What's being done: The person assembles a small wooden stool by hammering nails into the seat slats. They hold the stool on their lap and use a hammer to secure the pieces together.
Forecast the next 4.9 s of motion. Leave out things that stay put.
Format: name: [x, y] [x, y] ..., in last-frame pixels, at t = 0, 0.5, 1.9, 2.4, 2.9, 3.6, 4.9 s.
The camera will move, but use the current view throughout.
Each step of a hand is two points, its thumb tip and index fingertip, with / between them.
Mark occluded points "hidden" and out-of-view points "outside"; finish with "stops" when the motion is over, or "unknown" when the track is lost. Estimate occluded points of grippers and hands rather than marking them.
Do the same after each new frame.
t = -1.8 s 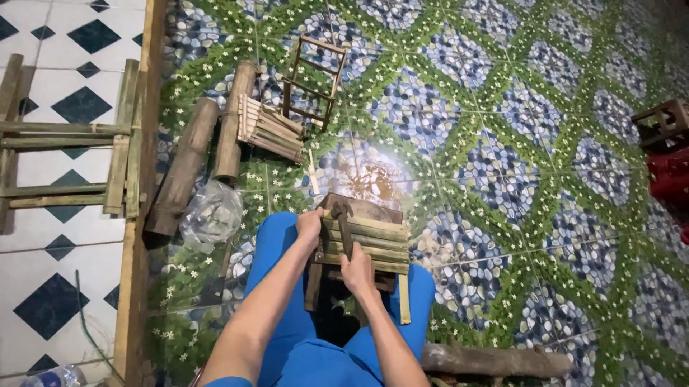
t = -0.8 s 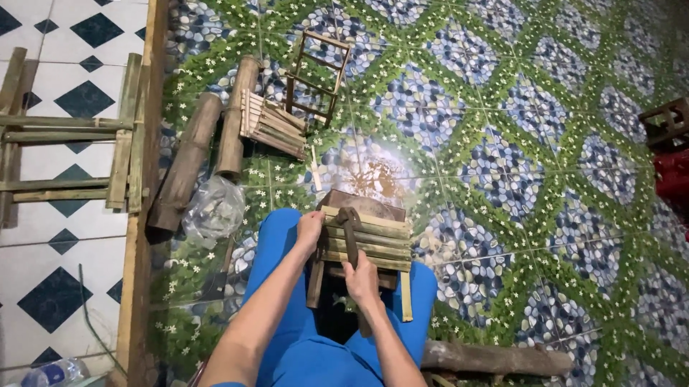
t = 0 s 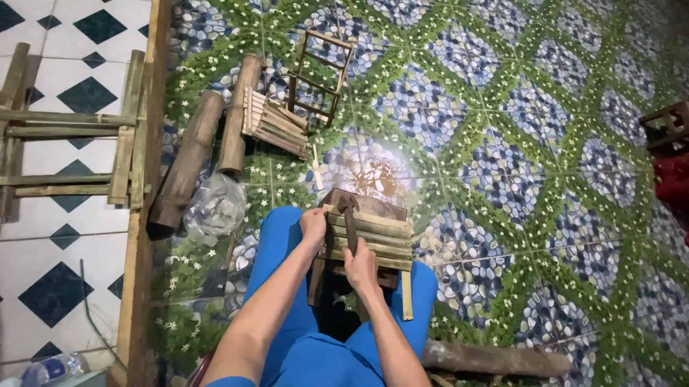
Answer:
claw hammer: [352, 236] [351, 237] [355, 256] [353, 264] [347, 260] [347, 267] [352, 278]
left hand: [325, 208]/[327, 210] [324, 210]/[326, 211] [320, 208]/[321, 212] [323, 219]/[322, 217] [325, 219]/[323, 217] [326, 228]/[324, 225] [327, 236]/[328, 238]
right hand: [349, 248]/[353, 243] [346, 250]/[351, 244] [348, 268]/[352, 263] [346, 277]/[351, 269] [341, 276]/[344, 268] [340, 281]/[346, 273] [347, 293]/[348, 284]

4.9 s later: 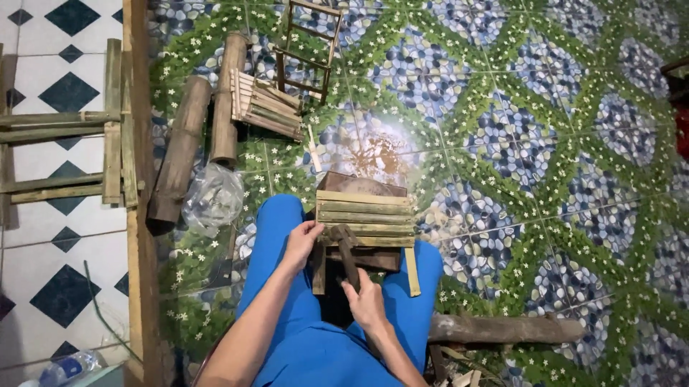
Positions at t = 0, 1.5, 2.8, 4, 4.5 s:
claw hammer: [350, 267] [420, 239] [416, 246] [415, 256] [412, 259]
left hand: [322, 225]/[324, 226] [393, 223]/[390, 197] stops
right hand: [345, 283]/[347, 273] [411, 247]/[412, 248] [408, 253]/[410, 251] [404, 268]/[407, 266] [403, 268]/[406, 265]

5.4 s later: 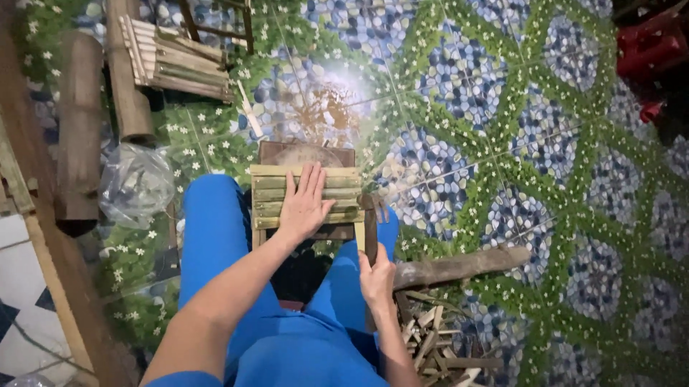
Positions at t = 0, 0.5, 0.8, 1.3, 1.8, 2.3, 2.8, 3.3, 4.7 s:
claw hammer: [371, 239] [374, 245] [371, 243] [373, 255] [377, 253] [373, 247] [374, 242] [368, 239] [371, 224]
right hand: [361, 253]/[367, 247] [366, 258]/[370, 253] [364, 256]/[366, 254] [367, 266]/[371, 263] [370, 267]/[374, 262] [366, 261]/[369, 260] [365, 256]/[367, 254] [358, 253]/[363, 251] [360, 243]/[362, 249]

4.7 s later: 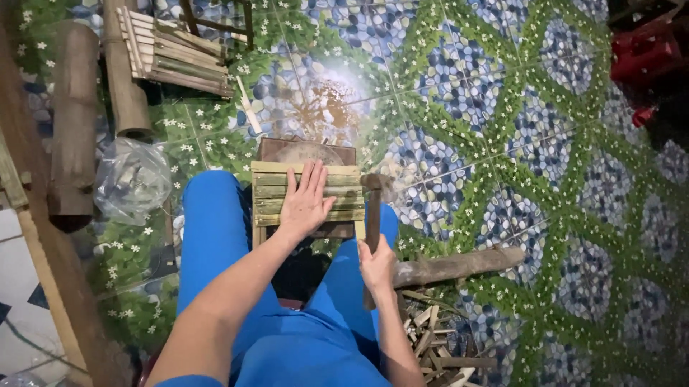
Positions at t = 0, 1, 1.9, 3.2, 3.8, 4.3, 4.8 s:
claw hammer: [372, 224] [372, 205] [372, 222] [373, 232] [372, 239] [374, 245] [379, 256]
right hand: [361, 242]/[363, 248] [361, 222]/[363, 224] [363, 240]/[365, 241] [363, 252]/[365, 260] [362, 255]/[368, 259] [367, 263]/[368, 267] [370, 276]/[374, 278]

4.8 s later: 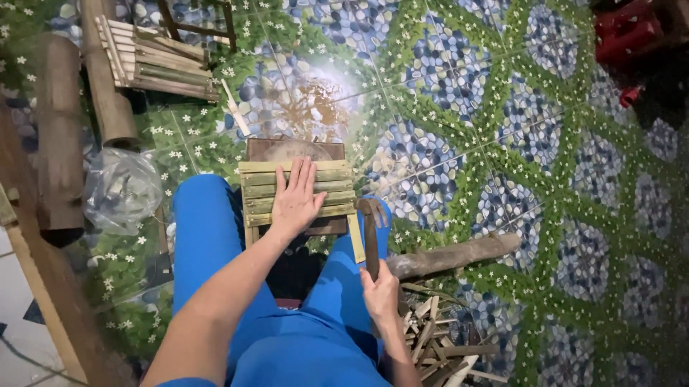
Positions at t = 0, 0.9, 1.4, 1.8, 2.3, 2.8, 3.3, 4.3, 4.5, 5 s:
claw hammer: [371, 248] [369, 248] [369, 248] [371, 248] [371, 247] [372, 248] [371, 250] [357, 200] [348, 203] [284, 203]
left hand: [327, 192]/[314, 162] [332, 196]/[320, 167] [349, 178]/[347, 157] [346, 178]/[348, 162] [349, 180]/[348, 157] [244, 162]/[238, 155] [244, 162]/[239, 186] [249, 166]/[250, 174] [245, 163]/[253, 171] [249, 162]/[254, 166]
right hand: [363, 269]/[368, 270] [362, 269]/[366, 270] [362, 269]/[366, 273] [363, 268]/[368, 275] [363, 269]/[366, 274] [364, 270]/[365, 270] [363, 270]/[364, 273] [347, 221]/[352, 224] [339, 224]/[341, 228] [282, 231]/[289, 226]

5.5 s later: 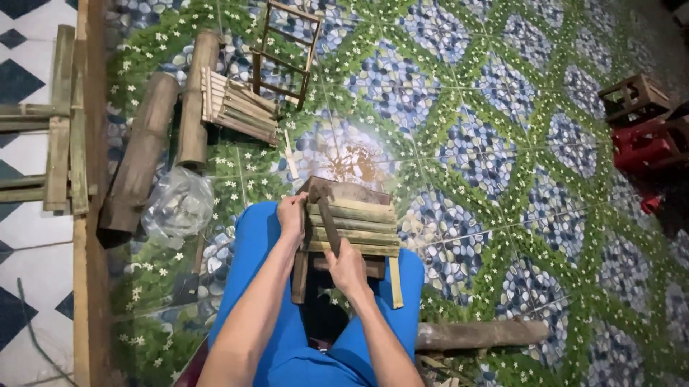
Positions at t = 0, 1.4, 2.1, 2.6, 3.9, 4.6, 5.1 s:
claw hammer: [331, 229] [334, 239] [338, 236] [334, 243] [335, 233] stops
right hand: [329, 253]/[333, 253] [330, 261]/[335, 265] [329, 255]/[337, 256] [331, 267]/[335, 269] [328, 256]/[333, 260] [329, 257]/[337, 249] [328, 256]/[336, 252]

